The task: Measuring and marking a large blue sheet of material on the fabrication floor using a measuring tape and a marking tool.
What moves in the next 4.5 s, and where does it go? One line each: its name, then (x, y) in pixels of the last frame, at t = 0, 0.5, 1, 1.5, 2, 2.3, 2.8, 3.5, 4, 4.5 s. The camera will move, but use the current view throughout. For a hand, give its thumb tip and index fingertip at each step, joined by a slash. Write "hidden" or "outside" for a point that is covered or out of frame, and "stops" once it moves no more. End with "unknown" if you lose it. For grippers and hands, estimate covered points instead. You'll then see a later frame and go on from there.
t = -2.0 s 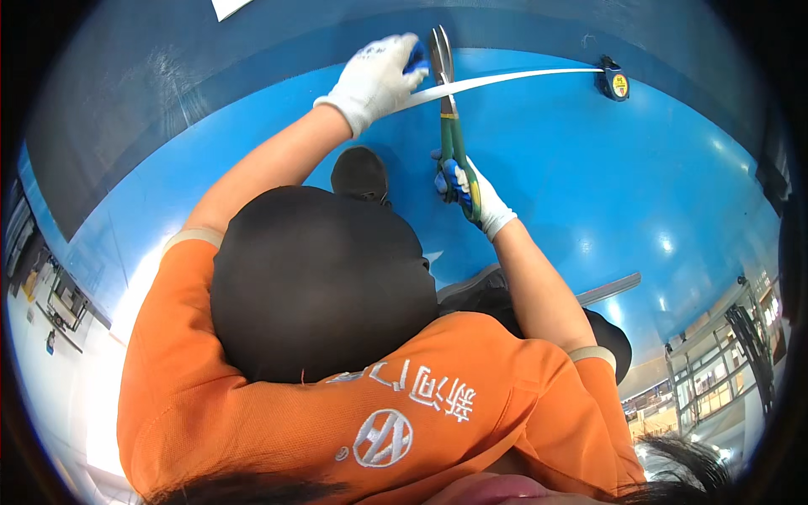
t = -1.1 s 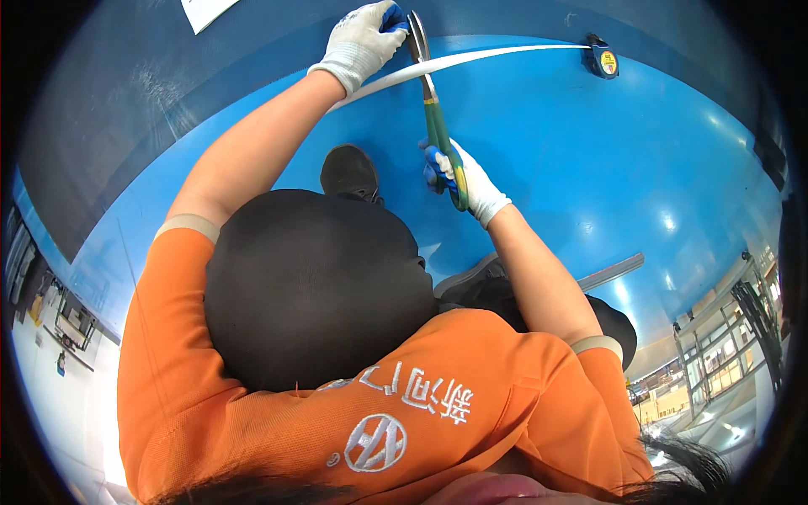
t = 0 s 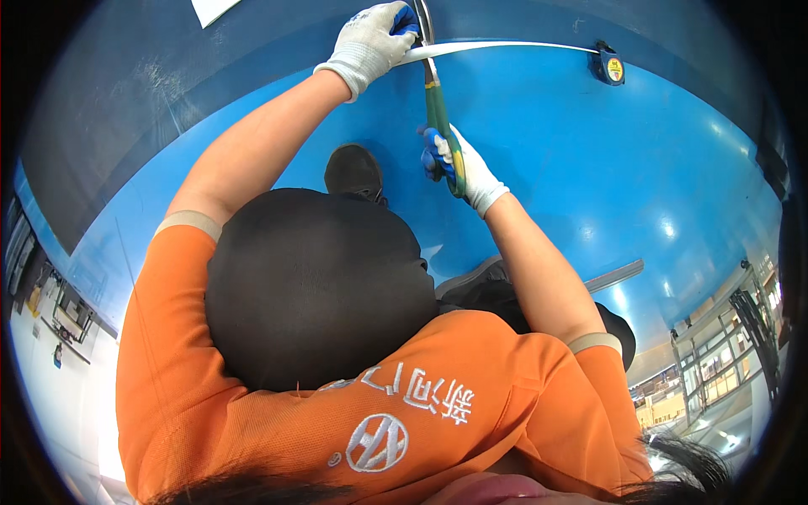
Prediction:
green-handled metal shears: (433, 87) (433, 80) (433, 73) (433, 64) (460, 123) (513, 140) (505, 121) stops
blue tape measure: (610, 68) (610, 68) (610, 68) (610, 68) (610, 68) (610, 68) (577, 60) (590, 60) (599, 46) (594, 35)
left hand: (413, 31)/(404, 27) (412, 32)/(404, 28) (411, 34)/(404, 12) (411, 34)/(405, 11) (410, 36)/(398, 17) (386, 53)/(366, 34) (190, 122)/(198, 123) (185, 107)/(191, 108) (183, 105)/(191, 103) (176, 113)/(182, 113)
right hand: (429, 133)/(421, 134) (426, 124)/(424, 125) (424, 118)/(424, 117) (426, 104)/(427, 108) (457, 182)/(477, 159) (546, 189)/(551, 155) (573, 77)/(577, 48) (596, 59)/(584, 51) (604, 47)/(593, 39) (596, 37)/(587, 28)

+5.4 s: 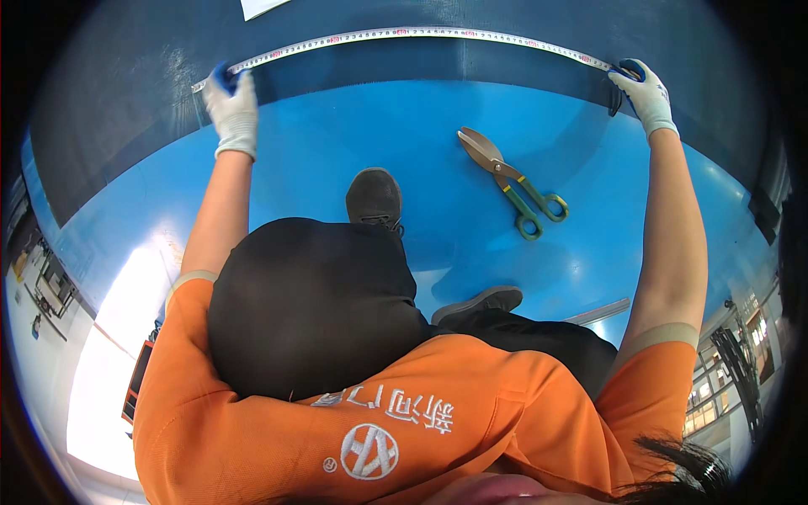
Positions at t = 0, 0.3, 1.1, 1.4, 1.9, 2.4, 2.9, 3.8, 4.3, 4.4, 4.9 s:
left hand: (235, 76)/(219, 72) (327, 56)/(311, 23) (202, 134)/(194, 138) (196, 143)/(189, 139) (309, 68)/(304, 39) (313, 74)/(309, 44) (430, 106)/(463, 91) (433, 84)/(465, 84) (429, 88)/(459, 88) stops
right hand: (612, 75)/(619, 67) (615, 72)/(622, 62) (612, 77)/(615, 65) (616, 76)/(620, 66) (610, 73)/(617, 66) (606, 75)/(614, 68) (605, 79)/(611, 72) (606, 75)/(610, 67) (595, 82)/(601, 74) stops

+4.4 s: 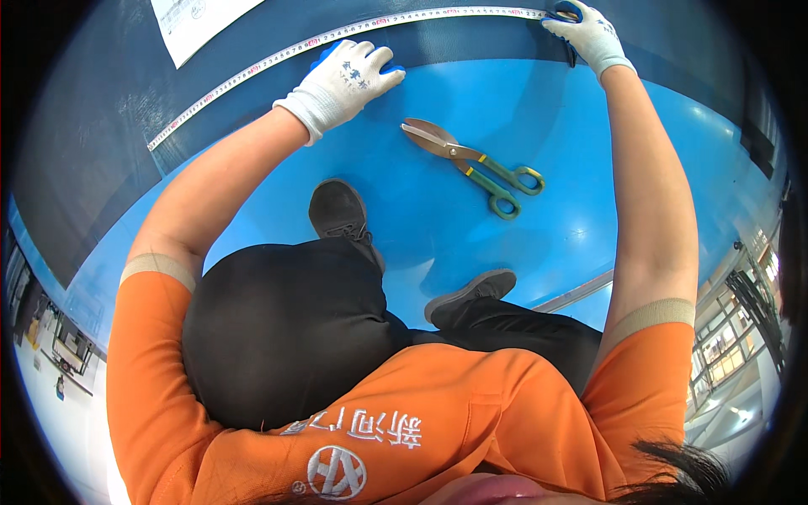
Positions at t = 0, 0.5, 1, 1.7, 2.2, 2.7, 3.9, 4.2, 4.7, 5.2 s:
blue tape measure: (562, 18) (558, 16) (559, 17) (566, 24) (566, 25) (565, 23) (564, 22) (581, 54) (570, 93) (482, 173)
left hand: (366, 79)/(392, 70) (360, 77)/(392, 70) (361, 77)/(392, 70) (364, 80)/(393, 70) (365, 84)/(391, 74) (370, 80)/(395, 71) (369, 80)/(400, 69) (328, 72)/(322, 43) (213, 152)/(208, 148) (337, 116)/(321, 98)
right hand: (548, 28)/(556, 20) (544, 27)/(550, 18) (545, 26)/(551, 17) (546, 30)/(558, 16) (545, 32)/(557, 20) (544, 30)/(556, 17) (544, 29)/(556, 17) (569, 61)/(570, 43) (557, 101)/(562, 81) (469, 182)/(482, 162)

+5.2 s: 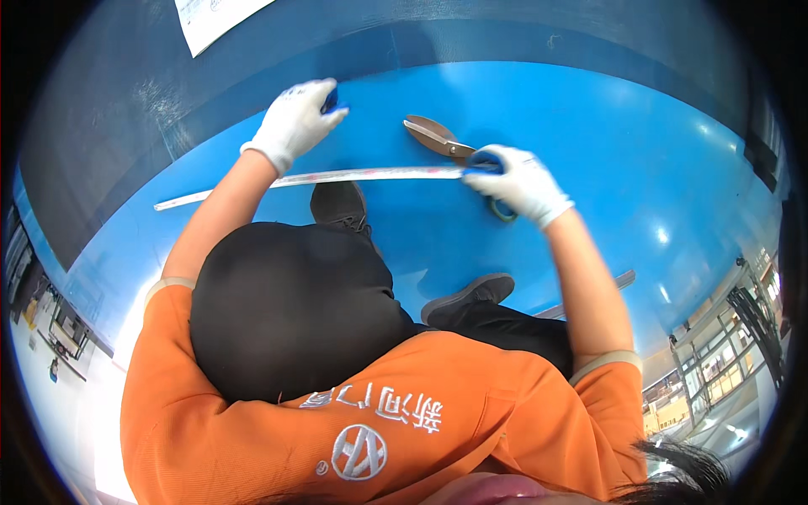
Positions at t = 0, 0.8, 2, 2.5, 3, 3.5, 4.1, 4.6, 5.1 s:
green-handled metal shears: (471, 157) (475, 161) (430, 157) (427, 158) (424, 152) (426, 154) (422, 155) (426, 160) (427, 151)
blue tape measure: (482, 170) (386, 201) stops
left hand: (343, 107)/(328, 89) (388, 54)/(379, 32) (386, 72)/(381, 25) (385, 69)/(380, 31) unknown
right hand: (469, 178)/(484, 160) (501, 213)/(500, 180) (422, 211)/(423, 196) (420, 208)/(420, 196) (417, 203)/(421, 188) (421, 205)/(418, 192) (422, 203)/(413, 192) (418, 207)/(416, 194) (419, 201)/(422, 187)

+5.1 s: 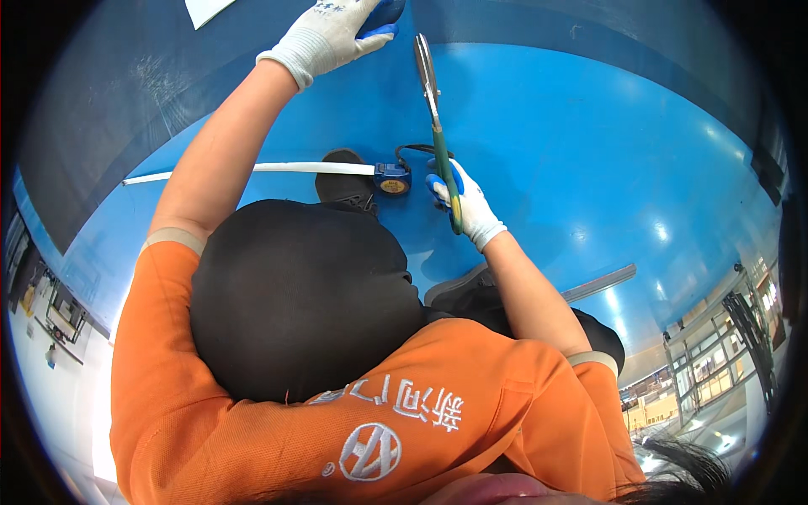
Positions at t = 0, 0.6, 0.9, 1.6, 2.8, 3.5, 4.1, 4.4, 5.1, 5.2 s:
green-handled metal shears: (437, 129) (437, 126) (441, 127) (430, 98) (429, 76) (427, 88) (421, 84) (421, 77) (426, 67) (425, 67)
left hand: (385, 35)/outside (393, 38)/(389, 4) (389, 48)/(382, 16) (386, 42)/(384, 31) (386, 46)/(385, 33) (402, 29)/(396, 6) (390, 19)/outside stops
right hand: (427, 180)/(429, 167) (427, 177)/(431, 166) (430, 177)/(433, 168) (423, 154)/(424, 145) (416, 126)/(420, 126) (427, 131)/(412, 133) (414, 131)/(408, 132) (412, 126)/(413, 127) (417, 116)/(421, 123) (415, 117)/(419, 124)

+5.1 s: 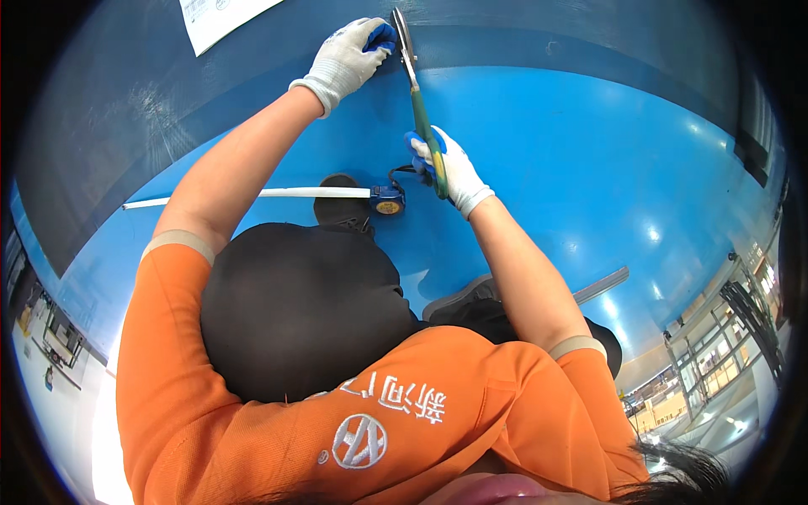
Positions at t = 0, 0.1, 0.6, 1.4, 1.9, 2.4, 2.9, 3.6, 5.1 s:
green-handled metal shears: (415, 91) (415, 91) (414, 86) (413, 80) (412, 81) (416, 82) (423, 108) (453, 133) (455, 119)
blue tape measure: (388, 201) (388, 201) (388, 201) (388, 201) (388, 201) (388, 201) (388, 201) (393, 206) (511, 185)
right hand: (409, 139)/(413, 146) (407, 140)/(411, 146) (415, 127)/(405, 133) (415, 116)/(404, 127) (411, 124)/(404, 130) (413, 123)/(410, 130) (417, 158)/(421, 155) (509, 156)/(502, 126) (498, 194)/(511, 150)

